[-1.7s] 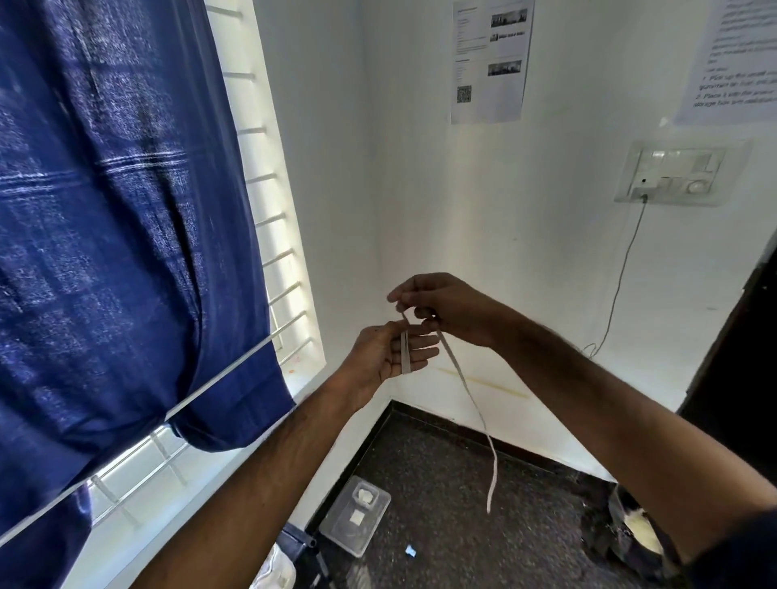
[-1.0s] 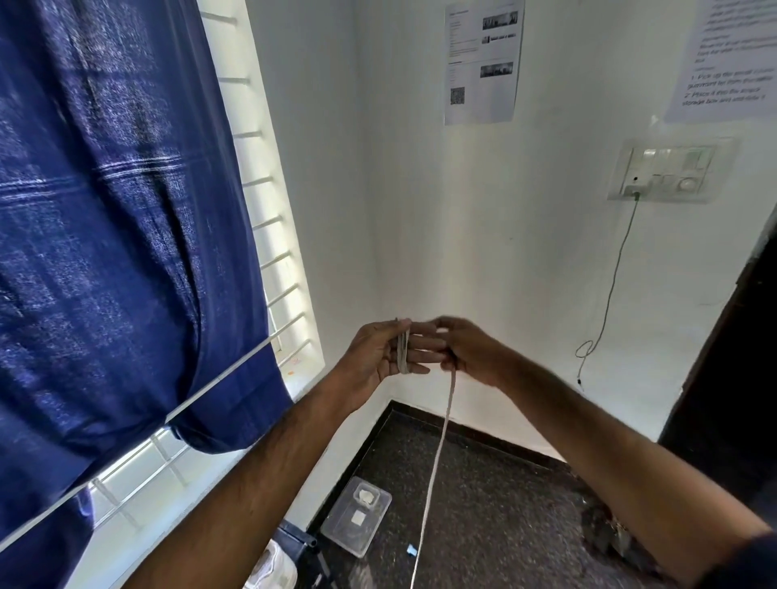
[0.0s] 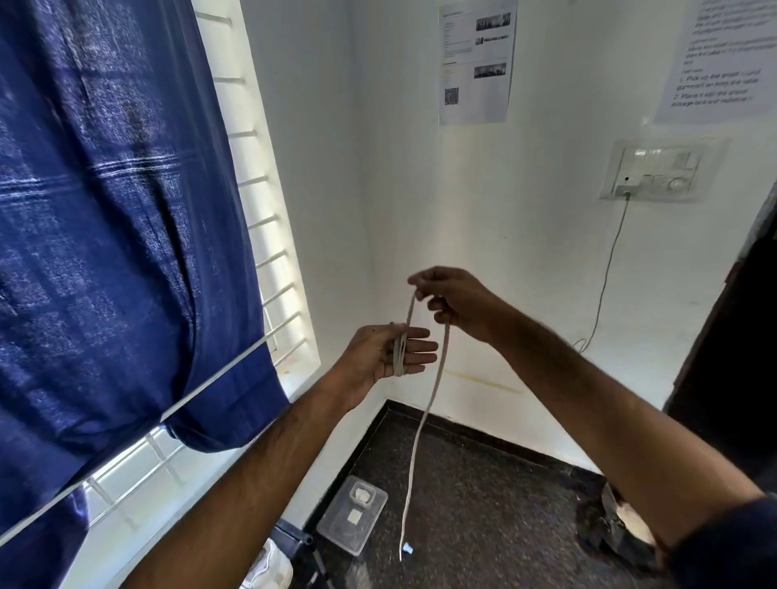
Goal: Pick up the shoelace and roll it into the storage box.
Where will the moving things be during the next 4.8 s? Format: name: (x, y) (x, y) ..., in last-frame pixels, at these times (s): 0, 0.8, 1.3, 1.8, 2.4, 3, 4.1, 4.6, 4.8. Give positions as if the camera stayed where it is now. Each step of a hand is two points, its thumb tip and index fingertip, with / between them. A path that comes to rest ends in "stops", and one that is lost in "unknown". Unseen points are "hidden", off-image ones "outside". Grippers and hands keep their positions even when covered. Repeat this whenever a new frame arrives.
white shoelace: (399, 352) (397, 355) (388, 325) (398, 328) (372, 348) (365, 358) (351, 343) (348, 374) (357, 385)
left hand: (403, 325)/(426, 336) (402, 329)/(423, 340) (382, 301)/(406, 302) (393, 304)/(416, 310) (372, 321)/(394, 333) (352, 329)/(379, 337) (341, 336)/(359, 331) (340, 358)/(349, 360) (352, 371)/(359, 370)
right hand: (418, 286)/(409, 285) (419, 302)/(403, 299) (419, 383)/(402, 379) (413, 293)/(390, 289) (409, 338)/(399, 338) (367, 336)/(353, 336) (354, 343)/(357, 336) (341, 363)/(345, 361) (351, 375)/(351, 373)

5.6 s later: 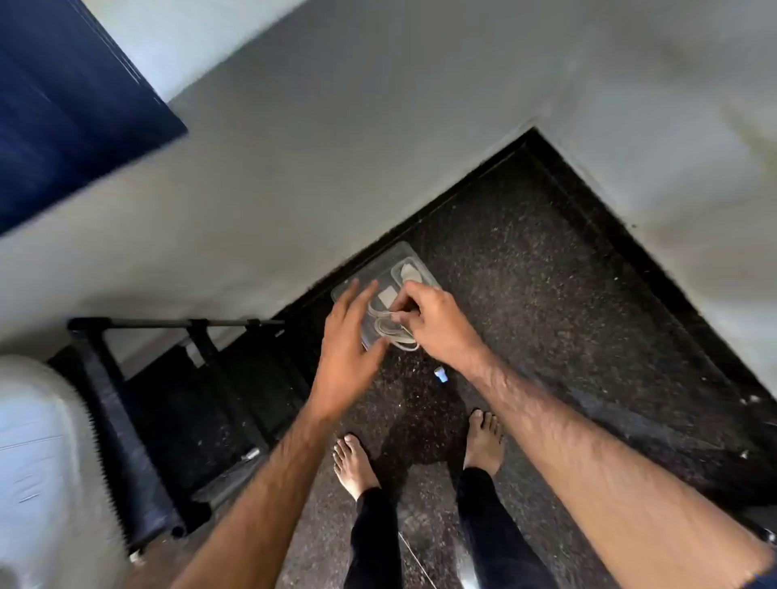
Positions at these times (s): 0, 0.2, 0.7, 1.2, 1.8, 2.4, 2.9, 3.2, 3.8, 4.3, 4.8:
white shoelace: (396, 330) (385, 318) (363, 304) (357, 302) (359, 315) stops
left hand: (383, 337)/(376, 285) (379, 317)/(383, 307) (360, 303)/(354, 299) (351, 299)/(345, 298) (371, 349)/(355, 312) outside/(225, 535) unknown
right hand: (396, 316)/(398, 312) (385, 310)/(387, 304) (365, 300)/(365, 297) (364, 296)/(362, 292) (384, 351)/(389, 307) outside/(384, 548) unknown

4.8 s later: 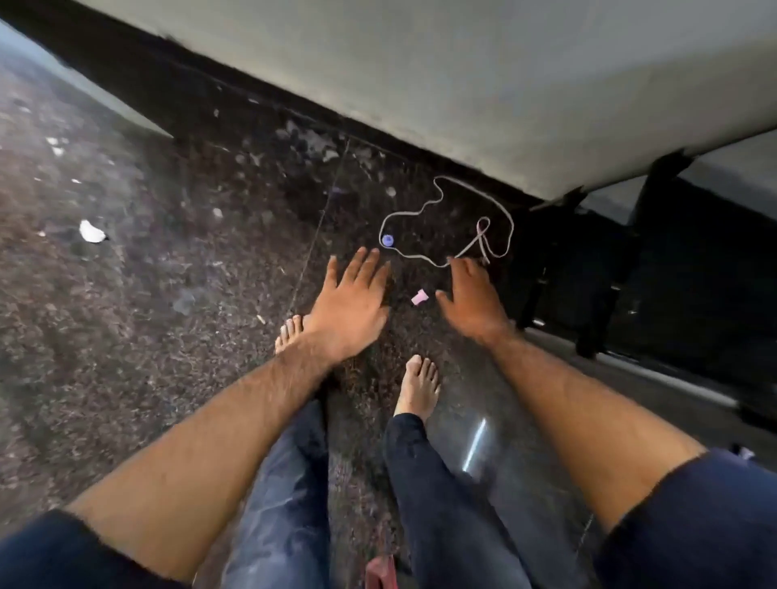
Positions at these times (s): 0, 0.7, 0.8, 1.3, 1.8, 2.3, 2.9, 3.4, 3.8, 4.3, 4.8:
white shoelace: (449, 221) (447, 225) (447, 223) (433, 207) hidden hidden hidden hidden hidden hidden hidden
left hand: (384, 304)/(383, 260) (390, 285)/(397, 256) (392, 285)/(402, 250) (425, 190)/(431, 178) unknown
right hand: (438, 294)/(451, 265) (429, 265)/(432, 261) (422, 260)/(424, 258) (435, 182)/(433, 190) unknown

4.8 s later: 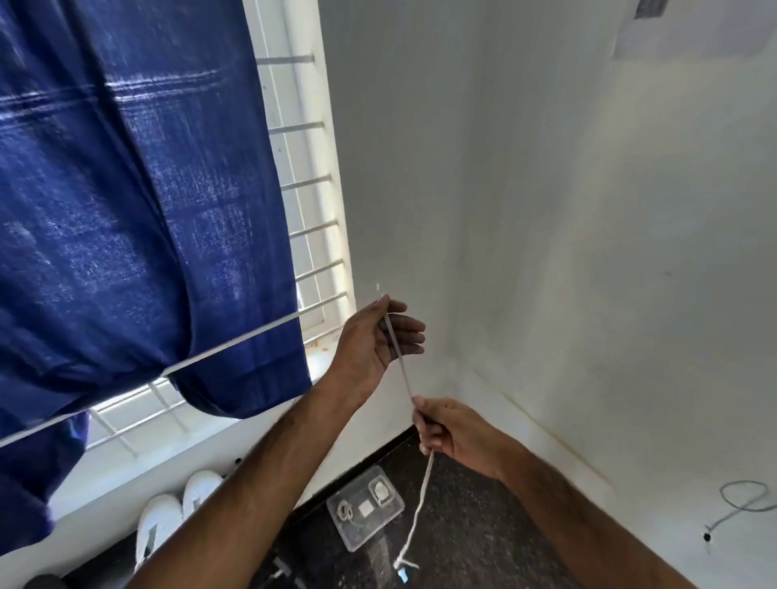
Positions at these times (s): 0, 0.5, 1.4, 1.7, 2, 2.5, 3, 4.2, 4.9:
white shoelace: (409, 391) (477, 364) (491, 344) (431, 292) (437, 296) (429, 276) (442, 307) (408, 262) (408, 256)
left hand: (389, 300)/(410, 312) (425, 323)/(454, 341) (443, 294)/(469, 311) (423, 264)/(450, 272) (439, 268)/(470, 279) (424, 254)/(452, 256) (443, 283)/(468, 296) (400, 233)/(433, 236) (400, 231)/(429, 236)
right hand: (412, 398)/(416, 428) (440, 293)/(447, 307) (469, 257)/(469, 274) (440, 304)/(432, 320) (464, 317)/(464, 328) (433, 308)/(425, 322) (461, 234)/(458, 254) (419, 317)/(414, 336) (408, 300)/(398, 317)

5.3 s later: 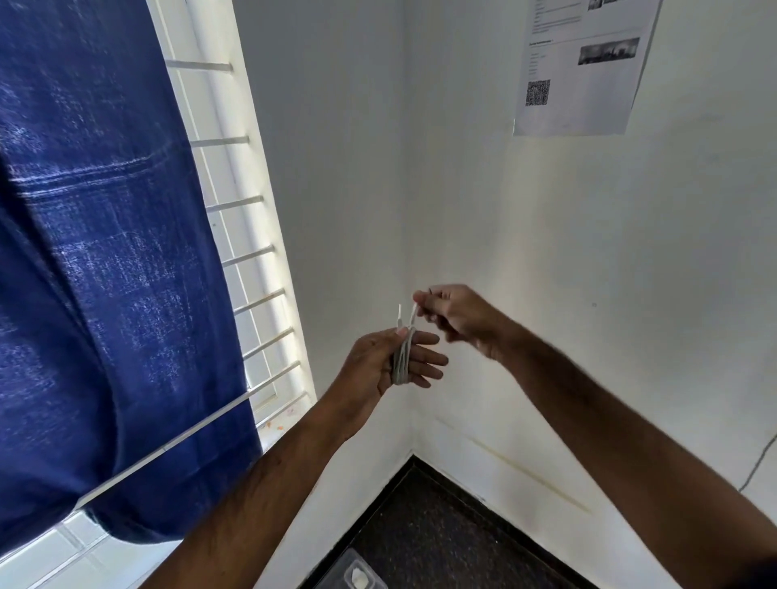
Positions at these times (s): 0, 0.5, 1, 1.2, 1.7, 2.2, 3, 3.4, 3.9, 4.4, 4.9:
white shoelace: (402, 357) (392, 347) (400, 368) (406, 386) (385, 479) (355, 510) (350, 566) outside outside stops
left hand: (397, 328)/(427, 341) (374, 325)/(402, 327) (398, 350)/(409, 346) (399, 372)/(412, 369) (375, 474)/(387, 467) (362, 533)/(370, 507) (346, 567)/(347, 558) outside/(335, 587) outside outside outside
right hand: (414, 295)/(418, 317) (401, 345)/(399, 333) (402, 378)/(401, 367) (402, 397)/(412, 384) (392, 491)/(392, 472) (355, 508)/(360, 500) (354, 562)/(353, 555) outside/(348, 583) outside outside outside

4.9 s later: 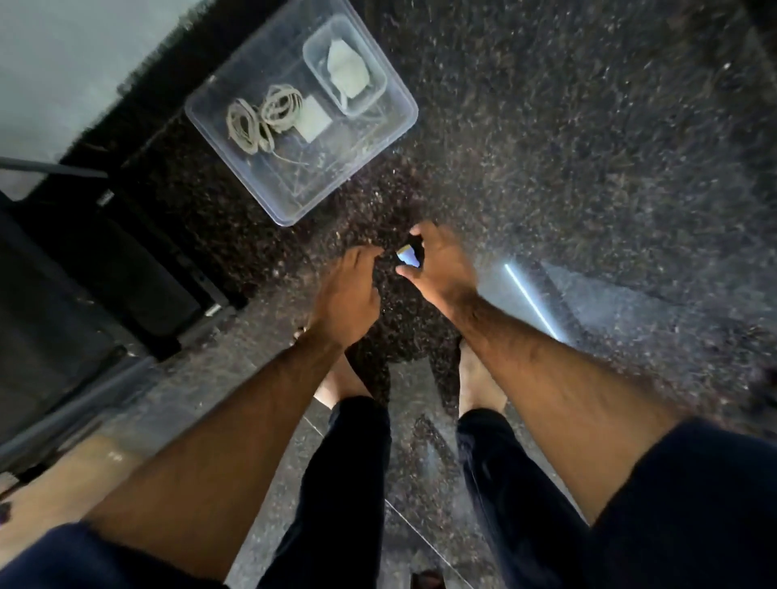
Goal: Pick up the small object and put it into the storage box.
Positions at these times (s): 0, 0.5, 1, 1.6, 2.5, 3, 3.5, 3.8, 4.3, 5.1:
small blue cap: (408, 255) (431, 323) hidden hidden hidden hidden hidden hidden hidden hidden
left hand: (367, 294)/(376, 253) (358, 397)/(368, 326) unknown
right hand: (402, 270)/(414, 239) (433, 345)/(435, 327) unknown

